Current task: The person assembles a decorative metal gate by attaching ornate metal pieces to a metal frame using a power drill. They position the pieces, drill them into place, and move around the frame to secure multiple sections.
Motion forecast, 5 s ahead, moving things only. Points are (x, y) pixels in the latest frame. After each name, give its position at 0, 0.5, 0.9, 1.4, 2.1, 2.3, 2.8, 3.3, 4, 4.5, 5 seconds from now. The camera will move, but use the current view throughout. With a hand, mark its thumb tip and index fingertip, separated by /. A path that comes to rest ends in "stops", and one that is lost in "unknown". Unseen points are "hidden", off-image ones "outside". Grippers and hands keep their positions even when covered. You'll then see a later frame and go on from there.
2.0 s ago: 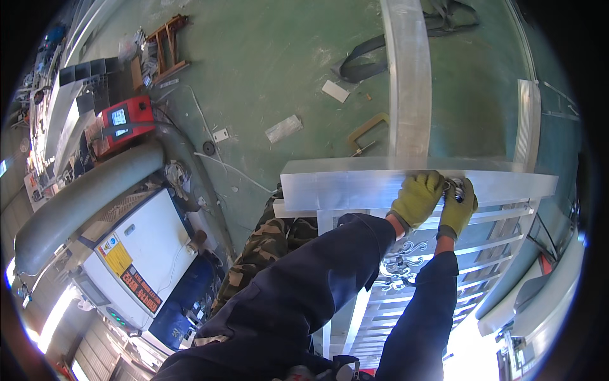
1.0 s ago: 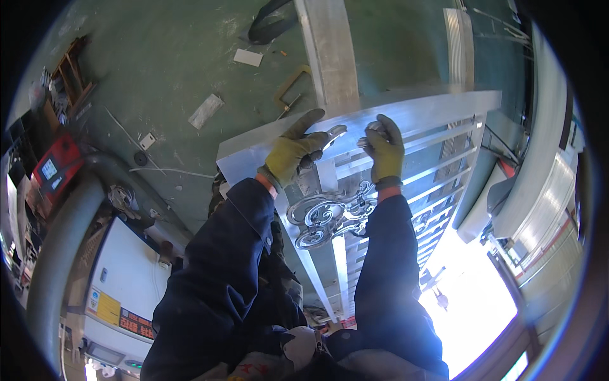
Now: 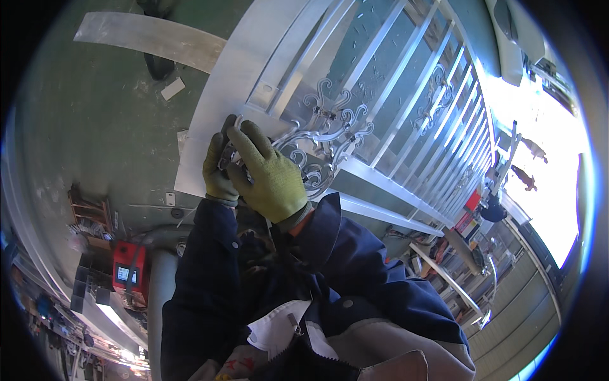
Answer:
bunch of metal locking pliers: (232, 156) (246, 153) (244, 144) (222, 146) (244, 149) (277, 163) (361, 233) (411, 273) (433, 279) (430, 273) (436, 259)
ornate silver scrollwork piece: (322, 139) (322, 139) (313, 150) (300, 138) (320, 139) (340, 178) (360, 233) (364, 252) (378, 276) (376, 276) (376, 267)
left hand: (213, 137)/(233, 116) (224, 134)/(242, 119) (220, 130)/(238, 115) (198, 129)/(223, 110) (212, 121)/(255, 100) (249, 131)/(298, 114) (368, 214)/(392, 199) (424, 268)/(433, 252) (446, 270)/(447, 269) (442, 266)/(443, 261) (448, 251)/(451, 248)
right hand: (235, 167)/(236, 131) (269, 163)/(267, 138) (327, 170)/(336, 165) (308, 156)/(320, 162) (337, 166)/(328, 161) (358, 200)/(349, 194) (362, 254)/(354, 251) (366, 268)/(359, 266) (374, 288)/(372, 284) (372, 287)/(368, 284) (370, 281)/(363, 280)

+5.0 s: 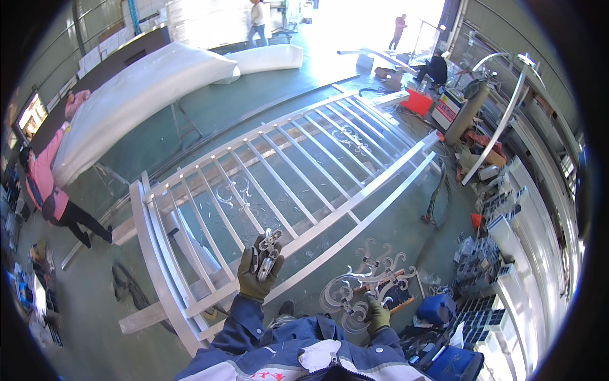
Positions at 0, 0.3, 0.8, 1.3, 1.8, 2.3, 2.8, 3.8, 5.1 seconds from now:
bunch of metal locking pliers: (265, 255) (255, 257) (242, 255) (236, 300) (201, 357) (203, 363) (190, 366) (190, 365) (169, 359)
ornate silver scrollwork piece: (364, 283) (366, 291) (367, 302) (367, 289) (343, 294) (310, 297) (334, 312) (308, 332) (308, 357)
left hand: (246, 249)/(260, 238) (234, 252)/(248, 239) (219, 253)/(236, 240) (217, 302)/(228, 285) (184, 353)/(195, 337) (192, 360)/(195, 348) (180, 363)/(184, 349) (172, 368)/(177, 351) (152, 358)/(160, 347)
right hand: (371, 296)/(370, 302) (369, 302)/(370, 307) (374, 306)/(370, 308) (364, 286)/(365, 291) (348, 296)/(356, 295) (324, 306)/(332, 300) (348, 321)/(353, 317) (324, 335)/(326, 329) (323, 365)/(321, 362)

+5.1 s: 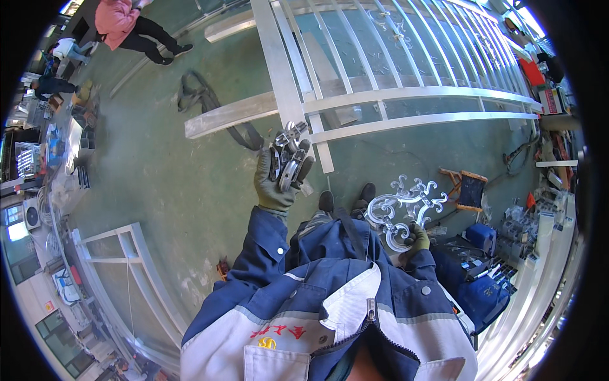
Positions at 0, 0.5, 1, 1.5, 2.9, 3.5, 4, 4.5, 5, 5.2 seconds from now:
bunch of metal locking pliers: (289, 154) (290, 155) (290, 155) (288, 153) (374, 132) (410, 107) (447, 84) (490, 89) (514, 99) (517, 97)
ornate silver scrollwork piece: (403, 210) (403, 209) (401, 211) (399, 209) (430, 197) (455, 185) (477, 175) (488, 176) (500, 189) (503, 193)
right hand: (415, 224)/(413, 221) (415, 223)/(413, 221) (411, 225)/(410, 223) (412, 223)/(412, 220) (440, 213)/(437, 210) (461, 204)/(460, 203) (483, 194)/(481, 190) (493, 193)/(491, 193) (504, 205)/(502, 199) (507, 205)/(505, 202)

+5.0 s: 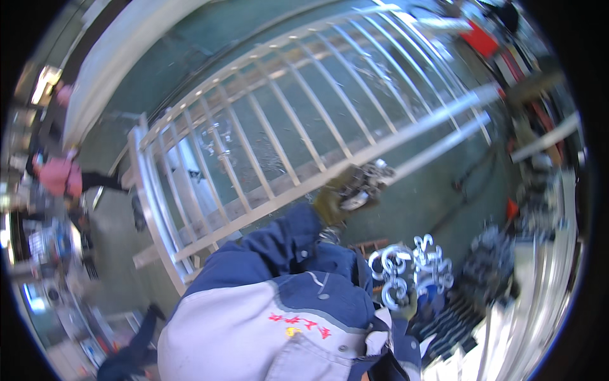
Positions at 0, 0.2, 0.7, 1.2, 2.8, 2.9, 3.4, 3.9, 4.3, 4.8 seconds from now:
bunch of metal locking pliers: (364, 184) (378, 170) (394, 163) (462, 166) (554, 143) (552, 136) (546, 105) (535, 86) (529, 72) (511, 43)
ornate silver scrollwork piece: (407, 271) (422, 267) (445, 256) (449, 264) (541, 192) (542, 181) (550, 146) (533, 104) (530, 88) (520, 67)
left hand: (349, 166)/(371, 168) (365, 150)/(385, 154) (379, 144)/(399, 147) (458, 145)/(468, 152) (554, 137)/(552, 137) (552, 131)/(550, 130) (546, 100)/(543, 97) (533, 79)/(529, 77) (526, 66)/(524, 64) (508, 37)/(506, 37)
right hand: (413, 290)/(411, 284) (427, 282)/(424, 279) (450, 272)/(447, 270) (448, 278)/(447, 277) (547, 201)/(546, 199) (548, 191)/(547, 189) (557, 151)/(556, 150) (543, 110)/(541, 109) (539, 92)/(537, 91) (527, 69)/(526, 69)

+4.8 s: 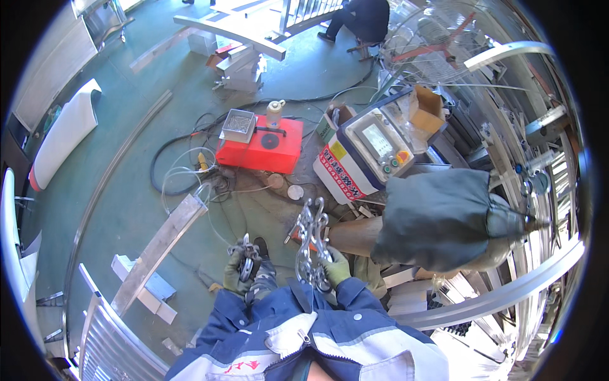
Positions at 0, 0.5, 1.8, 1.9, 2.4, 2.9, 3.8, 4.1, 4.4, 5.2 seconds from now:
bunch of metal locking pliers: (246, 258) (224, 203) (253, 178) (251, 178) (262, 170) (293, 139) stops
ornate silver scrollwork piece: (312, 242) (316, 189) (318, 141) (311, 141) (303, 135) (306, 139) stops
left hand: (236, 249)/(240, 238) (216, 197)/(220, 190) (246, 174)/(251, 176) (247, 173)/(251, 176) (260, 164)/(264, 170) (292, 140)/(293, 142) (290, 142)/(285, 134) (287, 140)/(285, 132) (284, 154)/(284, 150) (248, 176)/(248, 178)
right hand: (319, 259)/(324, 248) (321, 191)/(325, 189) (318, 138)/(323, 134) (316, 138)/(320, 134) (309, 142)/(312, 139) (306, 134)/(303, 135) (304, 131)/(299, 131) (307, 133)/(303, 133) (312, 144)/(308, 145) (285, 229)/(282, 231)

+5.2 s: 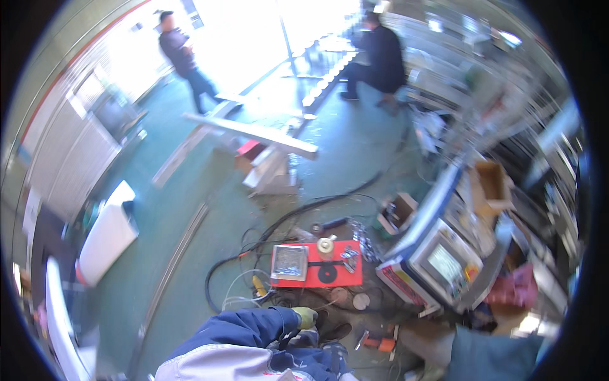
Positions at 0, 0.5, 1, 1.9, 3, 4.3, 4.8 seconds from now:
left hand: (313, 322)/(314, 320) (337, 323)/(335, 321) (379, 350)/(377, 348) outside outside outside outside
right hand: (356, 348)/(354, 348) outside/(337, 380) outside/(307, 379) outside (424, 375)/(421, 373) (330, 319)/(329, 317) (309, 302)/(315, 296)

